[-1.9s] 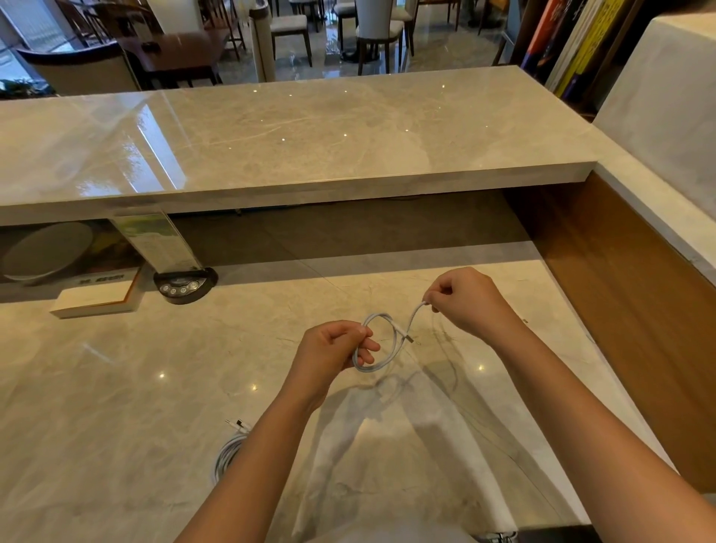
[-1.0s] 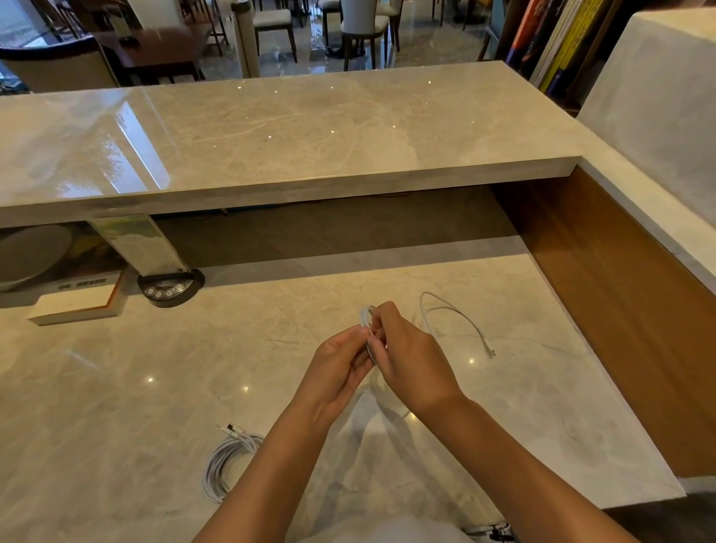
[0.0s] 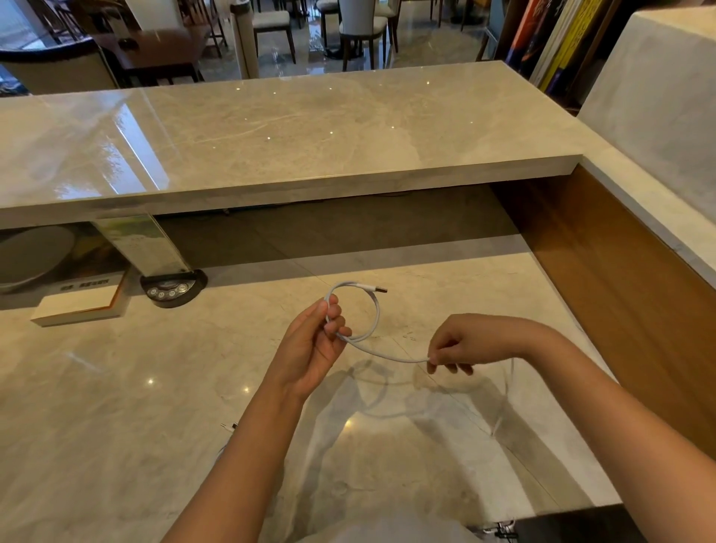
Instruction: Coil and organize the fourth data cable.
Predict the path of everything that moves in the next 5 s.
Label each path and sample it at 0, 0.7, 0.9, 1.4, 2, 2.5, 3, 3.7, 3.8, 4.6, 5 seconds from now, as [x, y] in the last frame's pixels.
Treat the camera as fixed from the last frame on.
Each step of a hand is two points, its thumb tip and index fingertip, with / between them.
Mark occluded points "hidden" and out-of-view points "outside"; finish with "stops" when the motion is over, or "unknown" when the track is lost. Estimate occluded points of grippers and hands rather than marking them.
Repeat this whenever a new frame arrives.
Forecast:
white data cable: [356, 317] [385, 341] [376, 333] [363, 324] [379, 322] [390, 331] [397, 332] [410, 337] [408, 339] [398, 353] [400, 348]
left hand: [330, 300]/[338, 298] [371, 328]/[386, 333] [369, 322]/[385, 322] [359, 311]/[375, 306] [352, 312]/[367, 307] [365, 324]/[373, 321] [376, 325]/[383, 324] [383, 326]/[396, 328] [382, 327]/[395, 331] [381, 334]/[388, 327] [380, 325]/[391, 311]
right hand: [427, 356]/[427, 374] [401, 284]/[405, 301] [383, 317]/[381, 310] [374, 334]/[358, 288] [447, 327]/[452, 315] [418, 340]/[404, 332] [412, 333]/[417, 320] [468, 293]/[460, 283] [461, 301]/[450, 284] [408, 331]/[398, 329] [401, 324]/[400, 324]

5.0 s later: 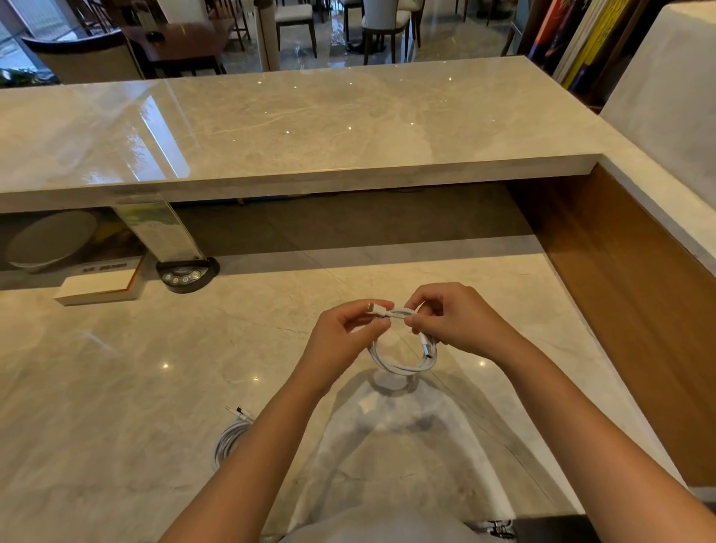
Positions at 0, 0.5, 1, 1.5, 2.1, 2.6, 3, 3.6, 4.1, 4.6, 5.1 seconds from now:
white data cable: [402, 341] [393, 349] [394, 348] [397, 347] [369, 355] [356, 378] [343, 392] [225, 425] [236, 444] [242, 454] [240, 452]
left hand: [383, 318]/[394, 305] [379, 309]/[379, 294] [375, 322]/[382, 312] [368, 346]/[380, 317] [364, 373]/[339, 327] [370, 407]/[324, 353] [333, 413]/[309, 380] [200, 442]/[199, 409] [221, 443]/[223, 405] [237, 471]/[221, 419] [227, 459]/[228, 406]
right hand: [404, 318]/[403, 318] [408, 328]/[403, 328] [408, 329]/[397, 313] [420, 329]/[411, 325] [386, 341]/[376, 332] [371, 359]/[360, 359] [360, 369]/[351, 362] [244, 413]/[247, 402] [255, 443]/[268, 435] [257, 452]/[263, 426] [259, 444]/[269, 416]

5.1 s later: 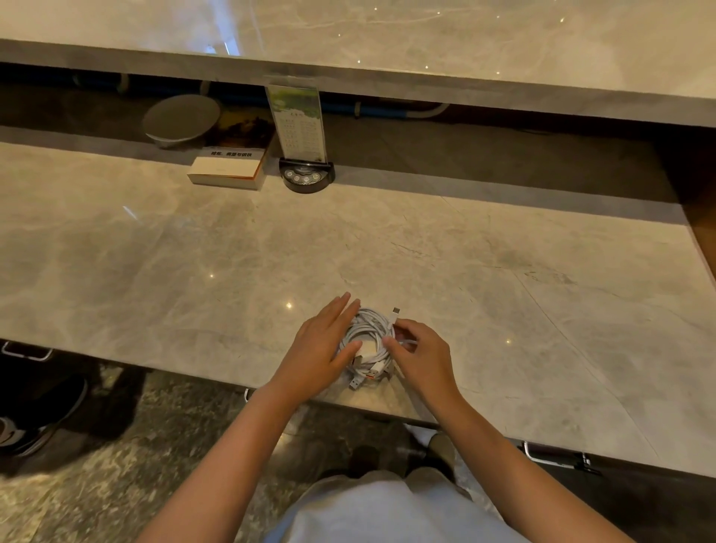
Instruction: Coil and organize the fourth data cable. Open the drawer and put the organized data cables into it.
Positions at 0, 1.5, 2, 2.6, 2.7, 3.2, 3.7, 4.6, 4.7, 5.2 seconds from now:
wood-front drawer with white interior: [554, 457] [573, 457] [569, 456] [582, 507] [580, 513] [601, 534] stops
left hand: [364, 339]/[359, 297] [489, 426]/[468, 378] [485, 425]/[464, 376] [484, 424]/[465, 377] [478, 418]/[464, 376] [473, 418]/[460, 371] [465, 415]/[451, 366] stops
right hand: [385, 336]/[391, 316] [530, 492]/[540, 449] outside/[535, 498] outside outside outside [433, 345]/[402, 311] [385, 348]/[376, 345] [383, 345]/[380, 342] [395, 337]/[398, 335]

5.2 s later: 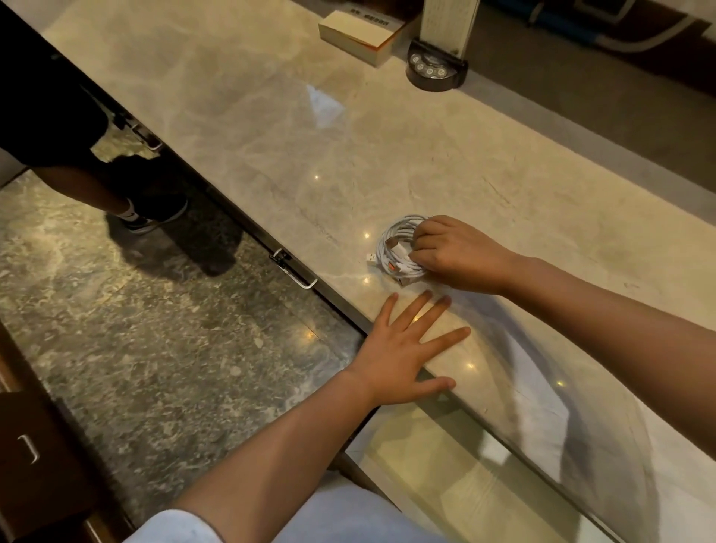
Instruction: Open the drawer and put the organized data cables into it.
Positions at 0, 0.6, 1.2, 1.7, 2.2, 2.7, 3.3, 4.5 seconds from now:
bundle of coiled white cables: [405, 249] [545, 333] [501, 513] [451, 427] [441, 422] [437, 418] [445, 439] hidden
wood-front drawer with white interior: [464, 484] [464, 484] [464, 484] [464, 484] [464, 484] [464, 484] [464, 484] [565, 499]
left hand: [451, 374]/[462, 322] [453, 380]/[468, 325] [453, 378]/[468, 325] [452, 377]/[468, 324] [452, 377]/[469, 325] [459, 364]/[465, 326] [461, 363]/[484, 321] [460, 365]/[482, 320]
right hand: [426, 263]/[431, 267] [533, 375]/[544, 376] [464, 522]/outside [440, 464]/[447, 447] [432, 450]/[443, 422] [425, 451]/[439, 437] outside [470, 460]/[499, 445]

